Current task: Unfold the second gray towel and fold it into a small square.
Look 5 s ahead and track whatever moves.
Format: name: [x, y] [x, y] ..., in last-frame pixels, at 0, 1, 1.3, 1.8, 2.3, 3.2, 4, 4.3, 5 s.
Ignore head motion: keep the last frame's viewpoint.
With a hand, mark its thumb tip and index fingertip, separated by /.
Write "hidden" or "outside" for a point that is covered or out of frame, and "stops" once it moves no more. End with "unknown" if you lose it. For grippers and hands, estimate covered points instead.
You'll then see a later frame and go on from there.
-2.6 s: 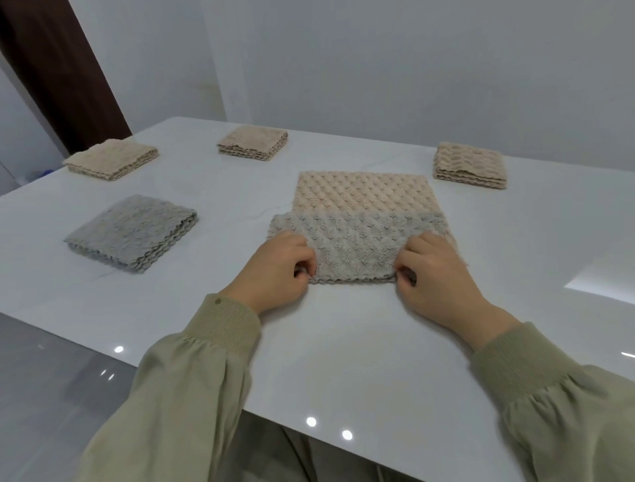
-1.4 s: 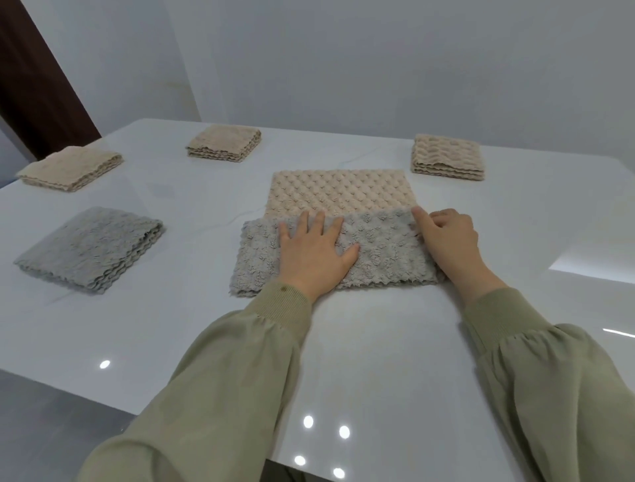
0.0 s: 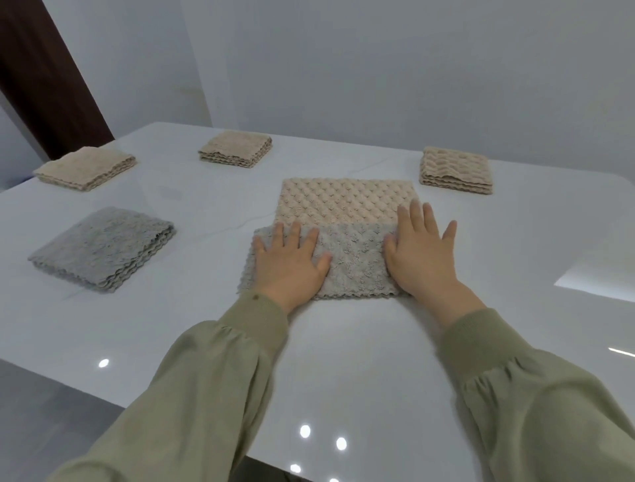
gray textured towel: [342, 260] [342, 260] [342, 260] [342, 260] [348, 261] [350, 236] [399, 185] [413, 195] [355, 286]
left hand: [328, 249]/[315, 223] [278, 230]/[280, 212] [345, 241]/[337, 220] [373, 253]/[353, 220] [374, 256]/[353, 220] [358, 184]/[353, 189] [368, 58]/[367, 67] [369, 91]/[371, 109] [322, 208]/[319, 194]
right hand: [391, 229]/[404, 202] [365, 233]/[369, 211] [371, 240]/[372, 221] [404, 232]/[406, 223] [398, 239]/[412, 228] [374, 166]/[384, 143] [422, 64]/[415, 102] [422, 100]/[422, 117] [408, 212]/[414, 210]

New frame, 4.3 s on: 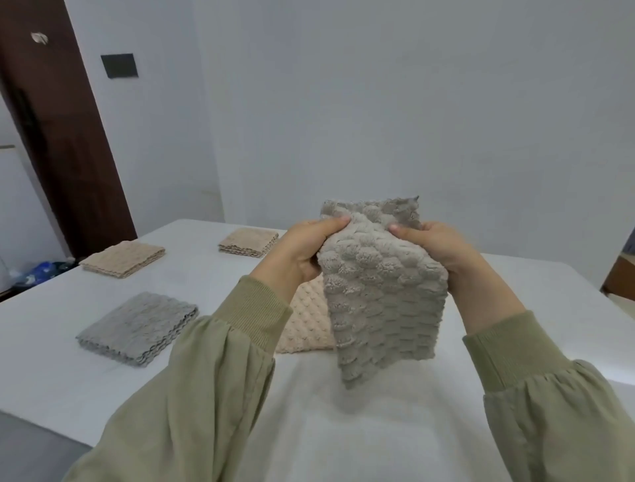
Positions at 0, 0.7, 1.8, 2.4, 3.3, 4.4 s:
gray textured towel: [382, 288] [351, 359] [353, 310] [355, 333] [356, 340] [357, 339]
left hand: [353, 222]/[355, 230] [322, 294]/[319, 282] [328, 265]/[328, 266] [332, 324]/[332, 327] [334, 330]/[332, 337] [349, 363]/[341, 369]
right hand: [386, 227]/[388, 235] [391, 296]/[396, 294] [379, 266]/[375, 266] [390, 324]/[381, 321] [393, 360]/[386, 359] [387, 341]/[381, 344]

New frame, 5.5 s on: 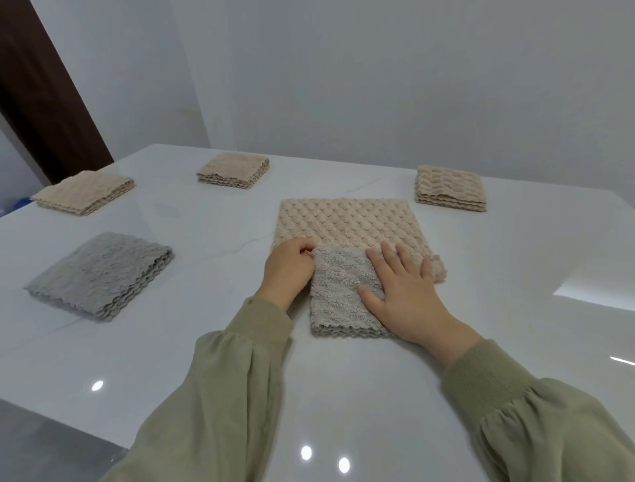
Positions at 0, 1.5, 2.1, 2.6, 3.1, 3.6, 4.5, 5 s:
gray textured towel: [359, 289] [354, 288] [364, 279] [367, 274] [370, 248] [380, 231] outside outside
left hand: [307, 250]/[321, 251] [327, 238]/[325, 242] [336, 236]/[329, 235] [344, 227]/[334, 230] [358, 223]/[352, 219] [370, 211]/[355, 211] [610, 260]/[597, 261] [618, 263]/[584, 239]
right hand: [359, 283]/[368, 244] [363, 281]/[370, 244] [386, 254]/[413, 224] [384, 259]/[390, 249] [388, 227]/[392, 220] [398, 207]/[401, 211] outside outside

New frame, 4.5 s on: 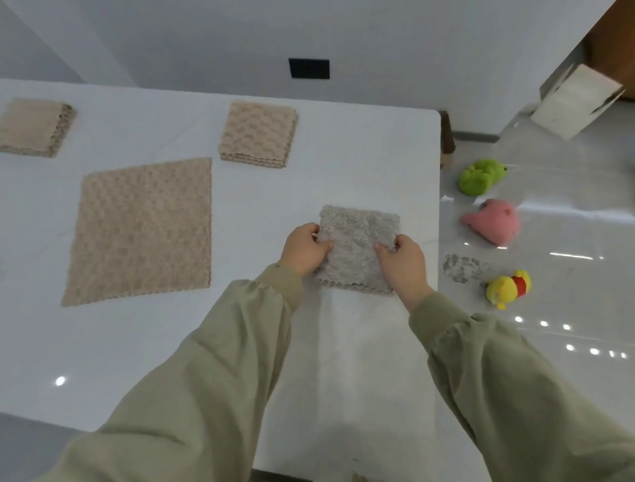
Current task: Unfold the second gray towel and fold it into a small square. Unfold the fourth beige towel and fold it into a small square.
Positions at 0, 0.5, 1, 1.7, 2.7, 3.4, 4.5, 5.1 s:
gray textured towel: [356, 248] [370, 260] [348, 245] stops
beige textured towel: [145, 229] [145, 229] [145, 229] [145, 229] [145, 229] [152, 224] [177, 258] [185, 261]
left hand: [333, 241]/[328, 240] [338, 245]/[328, 217] [350, 263]/[348, 229] [166, 253]/[167, 222] [116, 271]/[123, 251] [99, 289]/[103, 289] [51, 239]/[54, 223] [54, 229]/[67, 228]
right hand: [379, 242]/[385, 249] [393, 257]/[419, 227] [365, 268]/[380, 236] [204, 254]/[220, 228] [130, 272]/[155, 253] [136, 285]/[143, 286] [156, 229]/[162, 217] [168, 211]/[173, 193]

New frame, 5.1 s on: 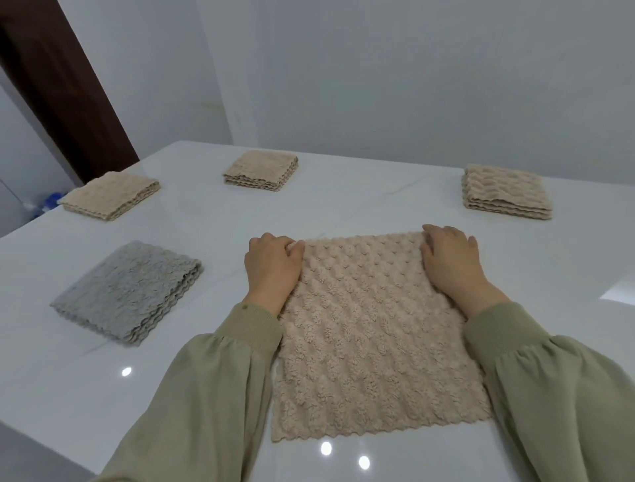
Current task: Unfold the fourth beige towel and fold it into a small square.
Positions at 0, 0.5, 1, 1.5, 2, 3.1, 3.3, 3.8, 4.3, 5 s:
beige textured towel: [372, 328] [374, 326] [380, 321] [361, 274] [362, 282] [366, 291] [366, 290] [371, 294] [368, 290] [373, 293]
left hand: [298, 238]/[295, 247] [290, 252]/[296, 231] [286, 237]/[296, 245] [278, 240]/[281, 237] [274, 283]/[291, 281] [263, 299]/[276, 298] [264, 304]/[277, 303] [280, 291]/[282, 289] [379, 290]/[362, 255] [379, 292]/[362, 256]
right hand: [427, 240]/[427, 225] [442, 247]/[435, 245] [441, 237]/[436, 236] [453, 237]/[447, 230] [453, 291]/[436, 284] [477, 299]/[457, 293] [471, 302]/[454, 297] [476, 301]/[460, 298] [478, 307]/[468, 303] [398, 275]/[396, 252]

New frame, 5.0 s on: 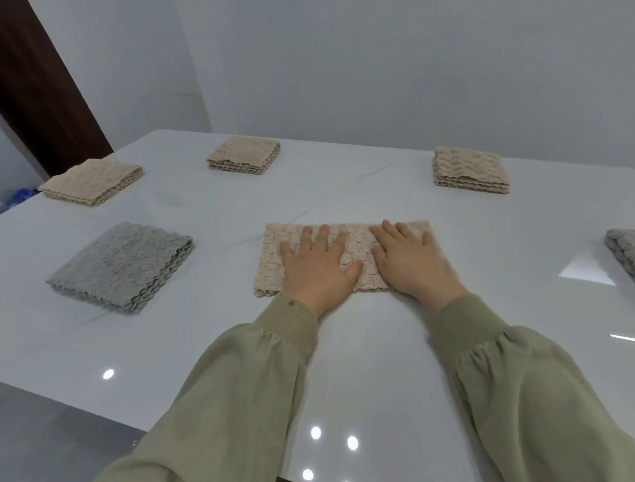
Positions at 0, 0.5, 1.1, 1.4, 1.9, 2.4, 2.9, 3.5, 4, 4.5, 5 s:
beige textured towel: [355, 256] [355, 256] [355, 256] [355, 256] [355, 256] [355, 260] [362, 249] [297, 221] [322, 236] [365, 312] [373, 316]
left hand: [359, 256]/[343, 228] [287, 251]/[290, 238] [261, 239]/[271, 236] [333, 245]/[331, 222] [346, 235]/[333, 210] [380, 259]/[367, 227] [360, 198]/[356, 168] [265, 151]/[265, 160] [262, 134]/[253, 147] [292, 246]/[285, 229] [308, 236]/[298, 217]
right hand: [375, 242]/[373, 223] [386, 237]/[389, 226] [402, 228]/[403, 211] [353, 244]/[354, 223] [419, 224]/[416, 236] [419, 226]/[423, 222] [392, 196]/[379, 184] [326, 217]/[335, 224] [371, 96]/[374, 98] [374, 233]/[384, 217] [374, 243]/[374, 215]

